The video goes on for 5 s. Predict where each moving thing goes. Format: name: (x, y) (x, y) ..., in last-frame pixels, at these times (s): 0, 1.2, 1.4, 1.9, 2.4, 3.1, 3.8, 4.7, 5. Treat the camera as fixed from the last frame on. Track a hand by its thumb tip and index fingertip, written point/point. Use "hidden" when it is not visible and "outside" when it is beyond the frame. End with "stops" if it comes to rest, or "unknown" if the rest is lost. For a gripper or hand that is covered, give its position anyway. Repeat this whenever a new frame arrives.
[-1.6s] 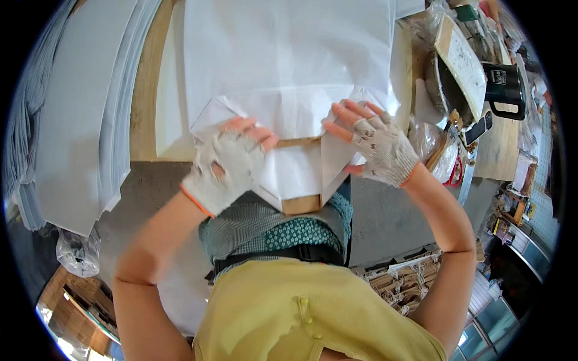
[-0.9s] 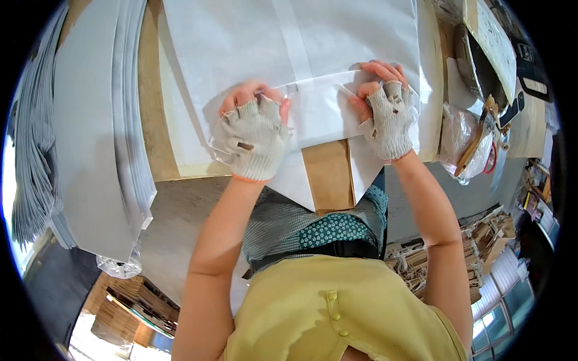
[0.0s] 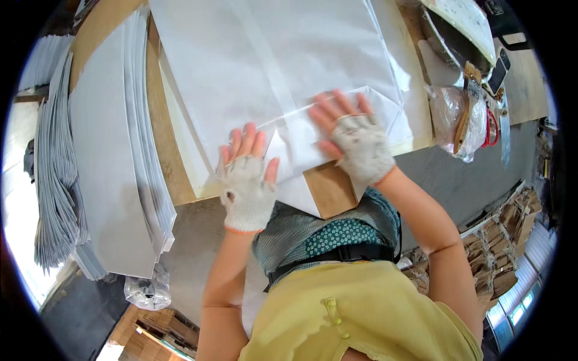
white paper sack with brown lining: (275, 81) (91, 200) (89, 184) stops
white paper sack with brown lining: (327, 190) (266, 46) (268, 59) (284, 74) (271, 50) (274, 46) (271, 52) (263, 65) (257, 74)
left hand: (276, 168)/(264, 131) (120, 209)/(110, 210) (249, 127)/(240, 116) (286, 181)/(269, 136) (283, 111)/(254, 90) (250, 106)/(246, 89) (278, 96)/(274, 90) (283, 99)/(277, 97) (283, 109)/(282, 94)
right hand: (326, 141)/(316, 111) (366, 95)/(360, 67) (355, 98)/(346, 79) (348, 156)/(334, 112) (331, 120)/(351, 129) (284, 120)/(289, 105) (324, 106)/(338, 78) (326, 110)/(326, 78) (331, 105)/(321, 90)

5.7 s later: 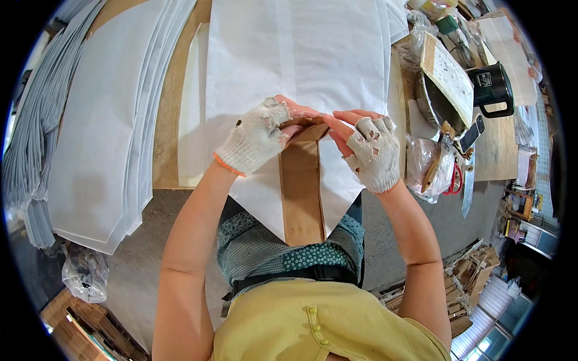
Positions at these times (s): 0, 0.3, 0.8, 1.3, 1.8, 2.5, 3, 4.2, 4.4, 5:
white paper sack with brown lining: (296, 90) (297, 94) (300, 86) (290, 72) (293, 108) (299, 102) (307, 66) (299, 85) (298, 91) (303, 95)
wooden-handled glue brush: (438, 155) (438, 155) (438, 155) (438, 155) (438, 155) (438, 155) (442, 151) (386, 137) (341, 149) (341, 162)
left hand: (296, 129)/(316, 115) (299, 130)/(311, 119) (307, 107)/(299, 105) (296, 116)/(297, 103) (241, 184)/(260, 153) (276, 185)/(270, 167) (257, 181)/(251, 172) (276, 184)/(264, 139) (292, 183)/(269, 130) (291, 124)/(280, 119)
right hand: (339, 136)/(330, 117) (337, 138)/(332, 124) (324, 167)/(322, 157) (316, 181)/(311, 174) (366, 154)/(359, 140) (338, 180)/(338, 171) (445, 157)/(443, 150) (393, 132)/(383, 130) (333, 154)/(330, 146) (330, 161)/(335, 158)

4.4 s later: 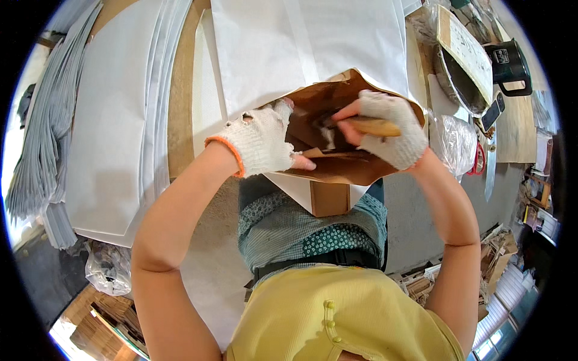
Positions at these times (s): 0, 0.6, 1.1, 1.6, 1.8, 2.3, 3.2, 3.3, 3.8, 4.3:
white paper sack with brown lining: (309, 68) (315, 72) (312, 69) (308, 78) (308, 76) (312, 73) (309, 64) (306, 62) (299, 61) (311, 72)
wooden-handled glue brush: (359, 126) (361, 140) (419, 68) (340, 68) (340, 65) (360, 109) (351, 171) (351, 180) (340, 160) (338, 127)
left hand: (309, 165)/(282, 110) (306, 102)/(294, 99) (305, 98)/(300, 89) (313, 122)/(276, 82) (311, 110)/(284, 76) (283, 148)/(293, 133) (294, 117)/(292, 105) (292, 111)/(286, 104) (294, 104)/(285, 103) (295, 83)/(299, 63)
right hand: (351, 132)/(347, 123) (348, 140)/(353, 137) (432, 82)/(421, 74) (356, 67)/(342, 60) (359, 71)/(339, 63) (374, 95)/(350, 93) (353, 190)/(348, 185) (357, 204)/(352, 199) (341, 150)/(340, 143) (339, 126)/(335, 111)

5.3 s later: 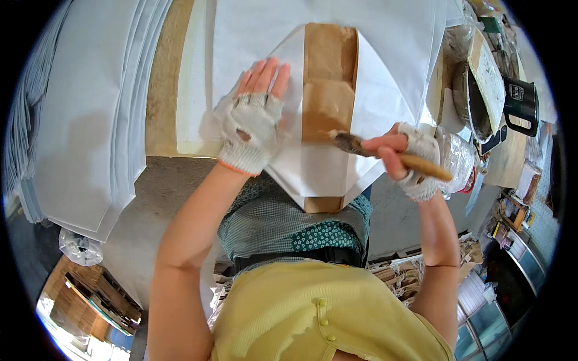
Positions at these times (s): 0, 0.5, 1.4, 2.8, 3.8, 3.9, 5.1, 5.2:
white paper sack with brown lining: (325, 59) (330, 50) (324, 42) (323, 33) (324, 62) (325, 59) (322, 44) (323, 44)
wooden-handled glue brush: (384, 153) (362, 187) (416, 121) (464, 148) stops
left hand: (272, 104)/(286, 61) (281, 60)/(293, 22) (273, 112)/(279, 78) (259, 82)/(259, 51) (267, 167)/(290, 153) (267, 173)/(289, 157) (292, 107)/(286, 95) (292, 110)/(287, 97)
right hand: (374, 150)/(368, 136) (359, 191)/(352, 180) (408, 114)/(399, 115) (399, 97)/(398, 77) (368, 172)/(366, 164) (361, 163)/(369, 157) (349, 112)/(361, 110) (347, 114)/(359, 112)

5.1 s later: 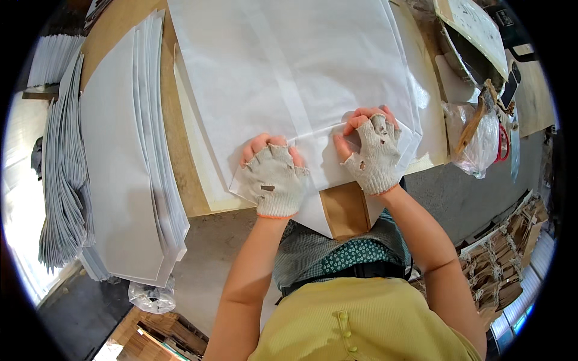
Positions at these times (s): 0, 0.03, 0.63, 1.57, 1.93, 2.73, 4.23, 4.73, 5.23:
white paper sack with brown lining: (294, 81) (296, 81) (295, 96) (290, 111) (271, 99) (295, 90) (97, 183) (115, 155) (115, 155)
white paper sack with brown lining: (343, 210) (343, 210) (343, 210) (343, 210) (343, 210) (343, 210) (320, 22) outside outside
left hand: (292, 148)/(282, 140) (294, 151)/(284, 142) (299, 179)/(291, 144) (298, 181)/(296, 156) (316, 184)/(307, 150) (290, 191)/(272, 160) (185, 176)/(179, 167) (201, 31)/(195, 21) (207, 62)/(208, 54)
right hand: (345, 133)/(354, 128) (345, 136)/(353, 130) (311, 171)/(296, 152) (302, 183)/(295, 139) (324, 180)/(323, 134) (396, 142)/(402, 112) (433, 120)/(433, 117) outside (394, 29)/(408, 21)

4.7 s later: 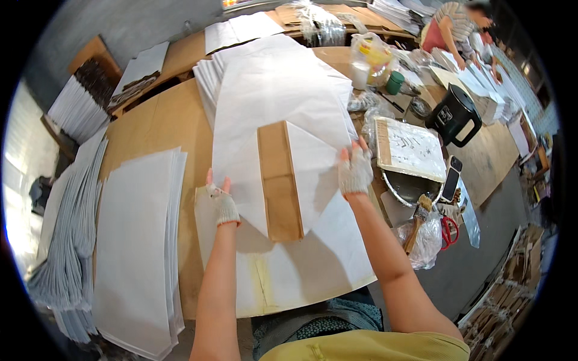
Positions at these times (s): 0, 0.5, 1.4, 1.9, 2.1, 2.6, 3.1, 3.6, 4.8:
white paper sack with brown lining: (278, 131) (282, 151) (275, 247) (282, 251) (283, 246) (286, 234) (285, 236) (282, 235) (269, 251)
left hand: (215, 181)/(211, 169) (220, 210)/(220, 202) (304, 309)/(293, 277) (263, 291)/(258, 271) (280, 273)/(266, 256) (279, 271)/(265, 253) (280, 271)/(265, 253) (280, 269)/(266, 250) (287, 251)/(276, 256)
right hand: (345, 151)/(355, 141) (347, 183)/(359, 170) (341, 284)/(321, 262) (346, 245)/(343, 242) (300, 274)/(306, 272) (284, 264)/(283, 260) (282, 263)/(282, 260) (284, 263)/(284, 260) (319, 252)/(316, 242)

